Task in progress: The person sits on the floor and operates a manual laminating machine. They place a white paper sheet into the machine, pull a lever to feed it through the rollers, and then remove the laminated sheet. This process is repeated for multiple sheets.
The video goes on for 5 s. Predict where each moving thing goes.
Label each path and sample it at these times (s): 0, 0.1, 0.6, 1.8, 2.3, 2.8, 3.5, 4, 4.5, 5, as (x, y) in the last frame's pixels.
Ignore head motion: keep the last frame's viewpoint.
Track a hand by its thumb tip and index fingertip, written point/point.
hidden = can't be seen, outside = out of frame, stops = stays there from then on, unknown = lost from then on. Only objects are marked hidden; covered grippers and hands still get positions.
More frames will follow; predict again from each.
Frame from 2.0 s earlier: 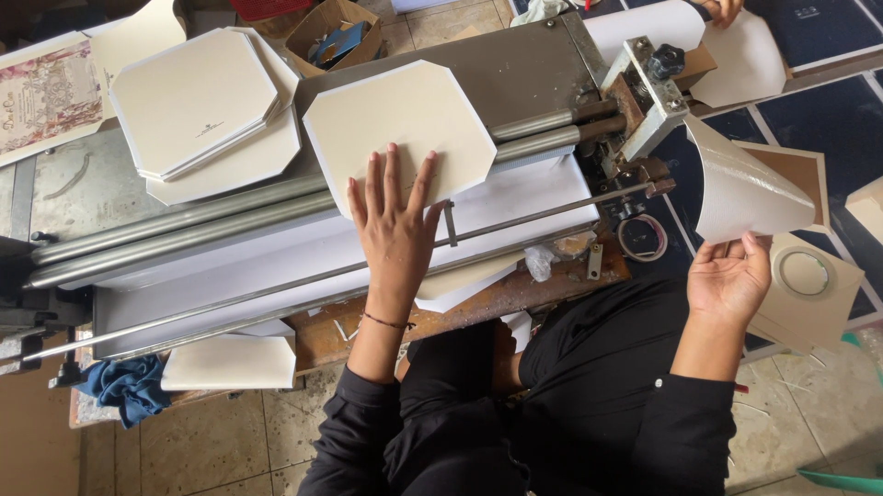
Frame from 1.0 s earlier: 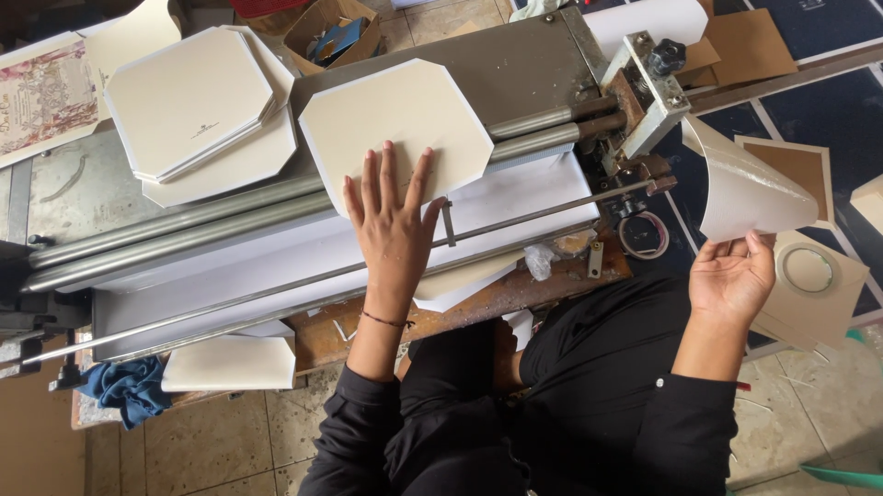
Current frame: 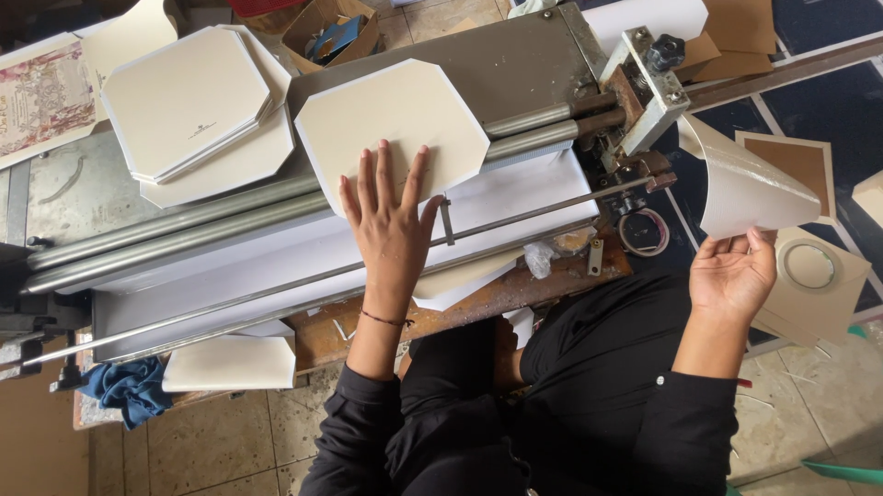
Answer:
cream and white octagonal paper sheet: (745, 186) (744, 186) (741, 186) (741, 186) (773, 165) (765, 117) (754, 55) stops
left hand: (438, 196)/(422, 147) (437, 196)/(421, 147) (437, 196)/(422, 147) (448, 198)/(423, 148) (458, 205)/(427, 149) (461, 209)/(432, 151) (472, 208)/(444, 143) (465, 208)/(441, 148) (455, 206)/(430, 147) (454, 203)/(426, 143)
right hand: (750, 228)/(761, 217) (750, 228)/(761, 217) (749, 228)/(759, 218) (749, 228)/(761, 220) (797, 195)/(801, 185) unknown

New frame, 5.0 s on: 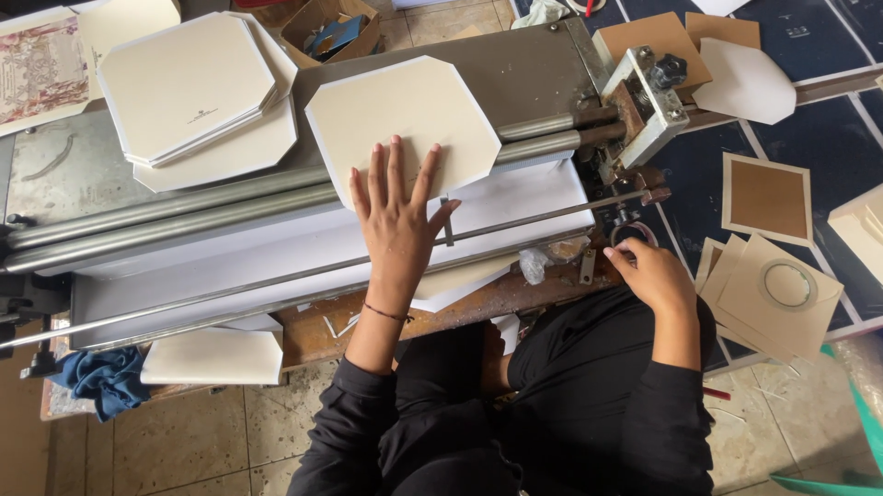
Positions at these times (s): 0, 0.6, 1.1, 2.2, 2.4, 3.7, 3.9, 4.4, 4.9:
left hand: (458, 204)/(436, 143) (468, 217)/(448, 156) stops

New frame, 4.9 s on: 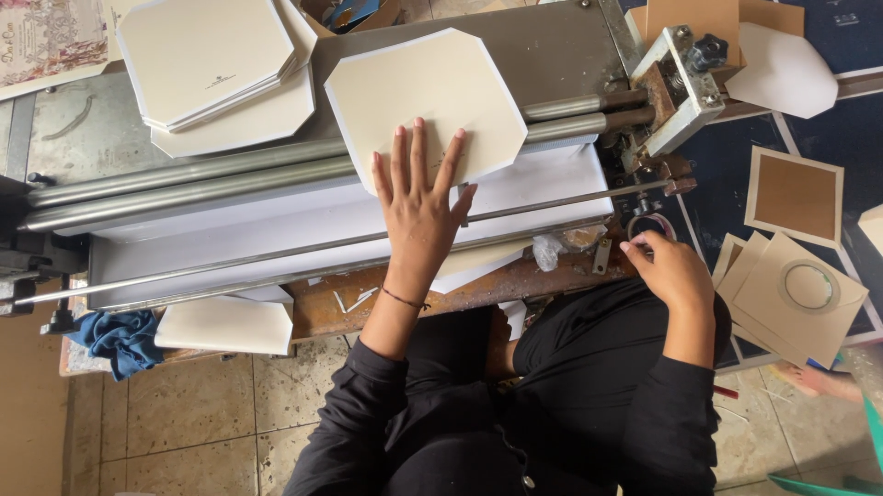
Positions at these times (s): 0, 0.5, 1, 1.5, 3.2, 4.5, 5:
cream and white octagonal paper sheet: (425, 110) (426, 110) (434, 85) (447, 66) outside (707, 51) (707, 51)
cream and white octagonal paper sheet: (204, 54) (204, 54) (204, 54) (204, 54) (224, 36) (320, 30) (429, 68)
left hand: (470, 189)/(461, 130) (471, 189)/(462, 131) (486, 148)/(458, 96) (497, 107)/(461, 67) (284, 107)/(261, 65) (330, 70)/(338, 73) (457, 93)/(447, 94)
right hand: (626, 248)/(634, 248) (626, 248)/(634, 248) (625, 246)/(633, 248) (631, 236)/(637, 236) (853, 36)/(856, 37) (676, 220)/(702, 202) (684, 218)/(705, 199)

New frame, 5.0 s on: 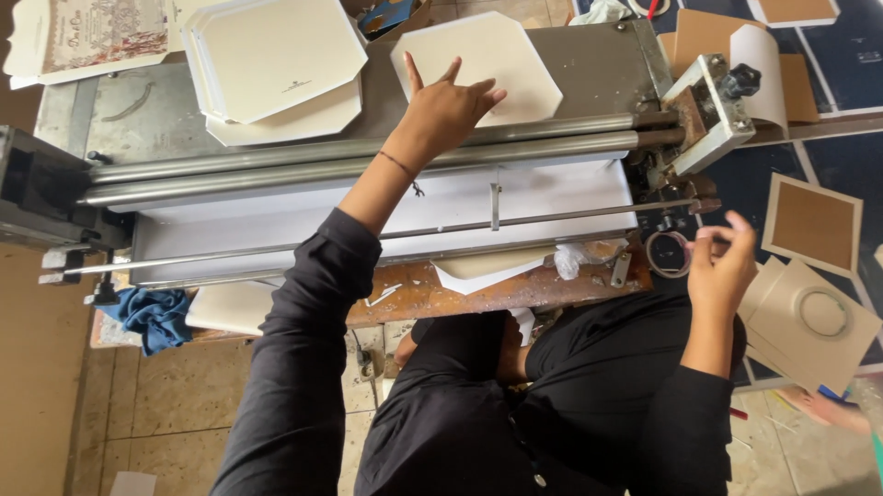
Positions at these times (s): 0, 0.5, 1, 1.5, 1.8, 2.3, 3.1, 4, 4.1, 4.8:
cream and white octagonal paper sheet: (476, 72) (488, 153) (503, 222) (650, 200) (754, 149) (792, 180) (816, 230) (814, 197) (816, 181) (721, 59)
cream and white octagonal paper sheet: (276, 52) (276, 52) (277, 54) (319, 29) (441, 56) (468, 68) (466, 66) stops
left hand: (499, 97)/(487, 98) (362, 65)/(340, 49) (333, 106)/(309, 59) (328, 57)/(340, 36) (446, 88)/(459, 64) (476, 109)/(471, 63) (474, 105)/(469, 54) stops
right hand: (708, 231)/(731, 214) (528, 221)/(532, 202) (538, 249)/(533, 256) (717, 236)/(721, 237) (750, 240)/(764, 255) (760, 257)/(771, 262) (790, 267)/(795, 254) (802, 255)/(812, 252) (805, 246)/(818, 242) (763, 108)/(745, 118)

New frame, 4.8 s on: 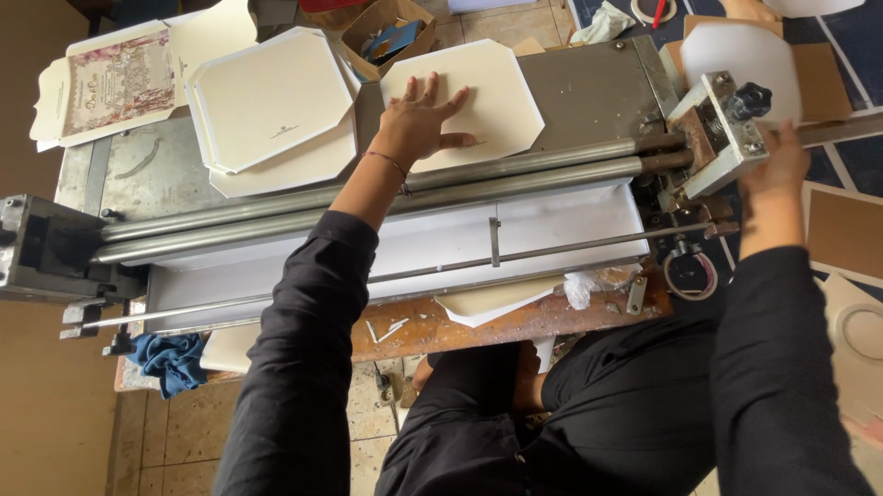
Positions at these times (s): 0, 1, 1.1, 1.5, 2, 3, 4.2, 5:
cream and white octagonal paper sheet: (741, 69) (742, 92) stops
cream and white octagonal paper sheet: (462, 105) (477, 149) (486, 169) (478, 267) (457, 374) (782, 243) (815, 235) (821, 237)
cream and white octagonal paper sheet: (272, 99) (272, 99) (272, 99) (272, 99) (283, 105) (465, 101) (477, 102) (478, 101)
left hand: (476, 141)/(468, 87) (495, 151)/(481, 138) (498, 157)/(483, 139) (363, 118)/(338, 105) (317, 149)/(299, 84) (471, 127)/(454, 94) (457, 141)/(469, 100) (460, 139)/(470, 99)
right hand: (792, 120)/(772, 130) (667, 259)/(664, 239) (571, 257)/(576, 234) (545, 281)/(531, 282) (662, 298)/(643, 305) (770, 301)/(800, 272) (783, 305)/(815, 273) (793, 302)/(823, 269)

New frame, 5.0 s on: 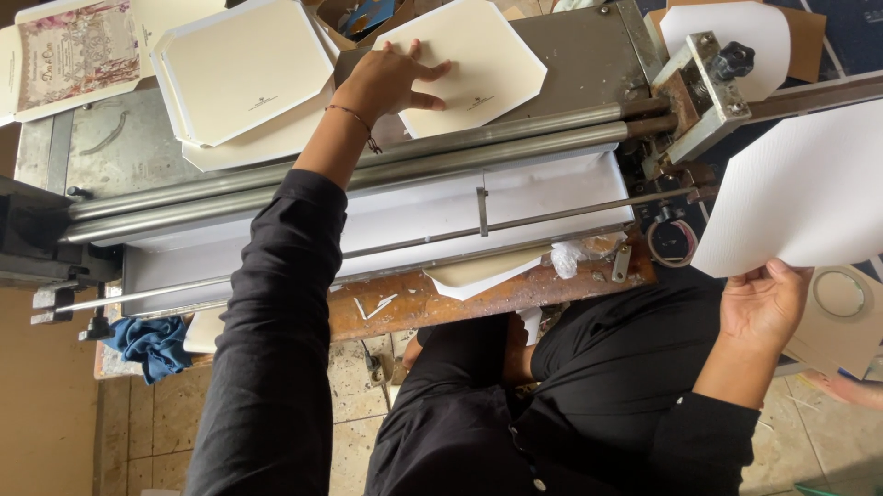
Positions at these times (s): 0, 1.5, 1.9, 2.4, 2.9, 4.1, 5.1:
cream and white octagonal paper sheet: (803, 186) (833, 190) (822, 72) (723, 5) stops
cream and white octagonal paper sheet: (461, 68) (461, 67) (461, 64) (460, 62) (461, 66) (496, 209) (756, 170)
cream and white octagonal paper sheet: (248, 70) (248, 70) (248, 70) (248, 70) (248, 70) (255, 66) (400, 53)
left hand: (444, 108)/(452, 66) (444, 106)/(453, 63) (445, 107)/(453, 62) (444, 102)/(453, 60) (449, 107)/(455, 63) (296, 72)/(280, 55) (403, 85)/(419, 50)
right hand: (770, 262)/(799, 230) (810, 245)/(820, 236) (830, 156)/(836, 148) (823, 44)/(780, 49) (797, 150)/(796, 145) (537, 253)/(523, 250) (793, 254)/(822, 219)

